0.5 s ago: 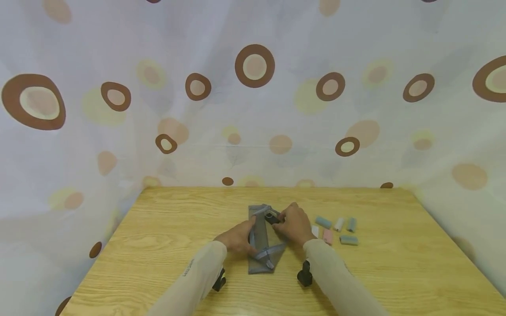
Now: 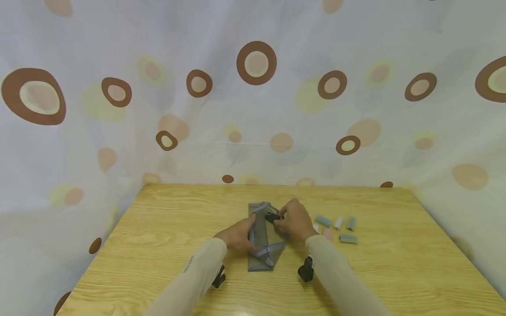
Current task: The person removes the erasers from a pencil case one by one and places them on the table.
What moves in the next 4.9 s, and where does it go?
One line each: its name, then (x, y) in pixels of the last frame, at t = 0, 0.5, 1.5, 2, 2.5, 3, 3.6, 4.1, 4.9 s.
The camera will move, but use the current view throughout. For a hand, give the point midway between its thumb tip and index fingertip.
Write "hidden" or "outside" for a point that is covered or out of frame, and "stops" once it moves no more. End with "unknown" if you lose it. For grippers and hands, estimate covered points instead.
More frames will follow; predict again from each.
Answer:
black eraser: (273, 217) (275, 213) (304, 204) (325, 212) (339, 225) (345, 240) (347, 248) stops
right hand: (282, 218) (285, 216) (314, 208) (334, 216) (347, 227) (353, 239) (356, 249) stops

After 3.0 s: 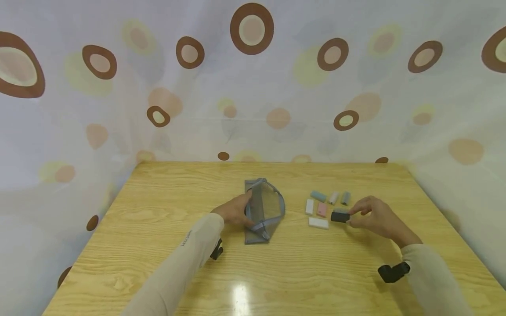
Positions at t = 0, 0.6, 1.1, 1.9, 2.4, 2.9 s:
black eraser: (340, 217) (342, 224) stops
left hand: (259, 204) (259, 204) (260, 205) (261, 204) (261, 204) (276, 195)
right hand: (348, 216) (350, 225) (351, 228) (352, 228) (351, 228) (348, 211)

